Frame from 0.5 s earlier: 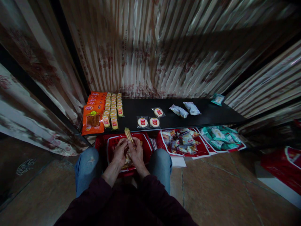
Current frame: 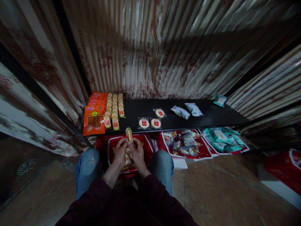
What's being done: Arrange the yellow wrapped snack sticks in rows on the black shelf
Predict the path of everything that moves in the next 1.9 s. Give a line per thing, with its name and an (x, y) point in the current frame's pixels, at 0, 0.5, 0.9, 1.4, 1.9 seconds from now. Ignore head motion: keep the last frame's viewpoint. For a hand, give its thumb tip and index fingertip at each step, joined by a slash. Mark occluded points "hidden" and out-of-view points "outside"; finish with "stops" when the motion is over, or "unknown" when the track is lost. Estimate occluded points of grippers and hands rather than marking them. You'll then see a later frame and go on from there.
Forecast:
yellow wrapped snack stick: (129, 135) (128, 129) (127, 123) (126, 118) (123, 114)
left hand: (129, 141)/(127, 140) (126, 136)/(127, 133) (126, 132)/(125, 127) (129, 126)/(127, 121) (129, 119)/(127, 116)
right hand: (130, 143)/(131, 139) (131, 136)/(131, 131) (129, 129)/(128, 126) (128, 123)/(127, 120) (127, 121)/(125, 118)

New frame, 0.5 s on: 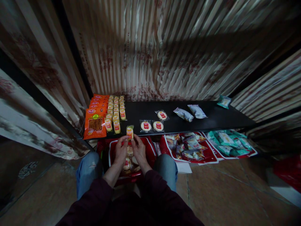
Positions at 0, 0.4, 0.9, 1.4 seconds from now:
yellow wrapped snack stick: (130, 132) (128, 127) (127, 121) (125, 117)
left hand: (127, 140)/(128, 137) (128, 136)/(127, 131) (130, 129)/(129, 125) (130, 122)/(129, 119)
right hand: (133, 139)/(133, 135) (131, 133)/(130, 129) (130, 126)/(129, 123) (128, 124)/(126, 121)

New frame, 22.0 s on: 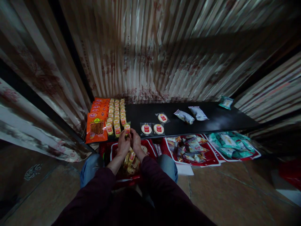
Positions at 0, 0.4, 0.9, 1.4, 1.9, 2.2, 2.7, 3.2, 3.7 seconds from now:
left hand: (128, 138)/(128, 131) (128, 136)/(128, 130) (128, 133)/(128, 128) (129, 134)/(129, 127) (121, 143)/(124, 137) (121, 140)/(122, 133) (120, 138)/(123, 132) (120, 139)/(123, 133) (121, 140)/(124, 134)

